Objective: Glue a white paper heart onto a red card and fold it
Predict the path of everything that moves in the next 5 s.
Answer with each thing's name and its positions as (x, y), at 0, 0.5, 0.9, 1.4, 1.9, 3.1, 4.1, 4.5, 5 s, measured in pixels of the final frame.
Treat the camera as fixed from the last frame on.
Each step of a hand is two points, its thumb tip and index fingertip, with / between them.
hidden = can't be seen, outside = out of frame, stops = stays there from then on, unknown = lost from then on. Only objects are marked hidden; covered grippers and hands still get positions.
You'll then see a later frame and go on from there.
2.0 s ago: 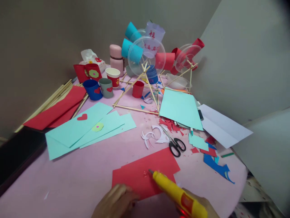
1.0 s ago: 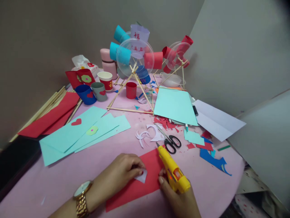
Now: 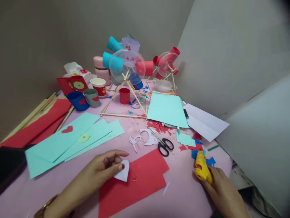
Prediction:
white paper heart: (123, 171) (127, 175) (135, 187) (137, 200) (136, 182) (135, 180) stops
left hand: (125, 162)/(129, 156) (126, 167)/(133, 163) (136, 176)/(145, 171) (128, 195)/(134, 199) (128, 177)/(128, 188) (127, 174)/(125, 186) (123, 174)/(125, 180) (124, 192)/(132, 183) (134, 198)/(139, 183)
right hand: (200, 173)/(203, 170) (205, 181)/(204, 165) (137, 175)/(140, 178) (140, 188)/(145, 192) (141, 174)/(143, 179) (140, 173)/(143, 180) (141, 171)/(143, 173) (148, 156)/(152, 162) (145, 163)/(149, 169)

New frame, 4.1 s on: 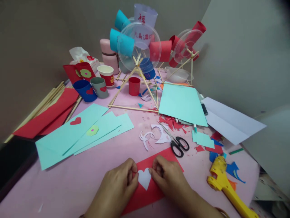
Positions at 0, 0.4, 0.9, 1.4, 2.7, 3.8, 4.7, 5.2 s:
white paper heart: (145, 178) (145, 178) (145, 178) (145, 178) (134, 134) stops
red rectangular card: (146, 179) (146, 179) (146, 179) (146, 179) (134, 139) stops
left hand: (133, 172)/(135, 178) (135, 193)/(143, 183) (145, 199)/(151, 184) (117, 207)/(114, 186) (112, 133)/(110, 125) (135, 151)/(136, 140) (136, 154)/(139, 144) (137, 151)/(135, 135)
right hand: (152, 169)/(155, 173) (161, 156)/(165, 163) (158, 164)/(162, 170) (172, 192)/(167, 187) (158, 139)/(156, 136) (147, 150)/(135, 137) (151, 146)/(140, 131) (152, 143)/(141, 128)

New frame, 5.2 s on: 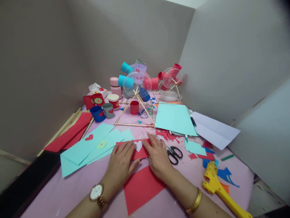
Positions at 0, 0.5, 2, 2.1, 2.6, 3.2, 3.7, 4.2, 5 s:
left hand: (139, 159)/(137, 146) (139, 158)/(136, 145) (138, 159)/(136, 148) (138, 159)/(136, 147) (138, 159)/(137, 147) (138, 159)/(136, 147) (137, 159)/(135, 146) (137, 159)/(138, 148) (126, 154)/(123, 141)
right hand: (151, 152)/(142, 140) (147, 153)/(139, 144) (146, 152)/(140, 144) (146, 150)/(141, 143) (144, 157)/(136, 155) (144, 153)/(139, 144) (142, 154)/(137, 146) (146, 155)/(138, 147) (155, 146)/(150, 139)

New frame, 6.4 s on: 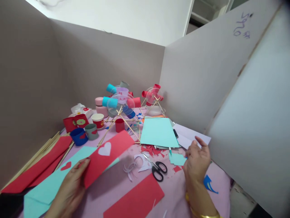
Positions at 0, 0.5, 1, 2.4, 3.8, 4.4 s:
white paper heart: hidden (89, 147) (95, 152) hidden hidden hidden
red rectangular card: hidden (92, 152) (95, 160) (125, 174) (123, 174) (127, 178)

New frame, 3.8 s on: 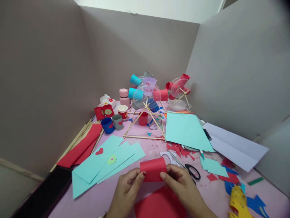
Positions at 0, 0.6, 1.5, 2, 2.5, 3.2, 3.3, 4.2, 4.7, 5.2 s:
white paper heart: hidden hidden (147, 186) (152, 179) (150, 181) (149, 182) (149, 182) (147, 171) (145, 179) (145, 179)
red rectangular card: (153, 169) (157, 174) (152, 185) (156, 181) (154, 185) (152, 187) (152, 187) (148, 182) (149, 184) (148, 184)
mint card with a red heart: (99, 158) (99, 158) (99, 158) (99, 158) (99, 158) (99, 156) (102, 155) (120, 162) (106, 168) (106, 168)
left hand: (148, 174)/(153, 174) (151, 186)/(158, 187) (147, 171)/(147, 184) (153, 182)/(152, 192) (116, 155)/(115, 148) (100, 149)/(100, 153) (102, 148)/(104, 153) (117, 153)/(117, 159) (149, 173)/(142, 184) (144, 169)/(141, 186)
right hand: (161, 172)/(162, 182) (166, 168)/(161, 171) (154, 185)/(153, 195) unknown

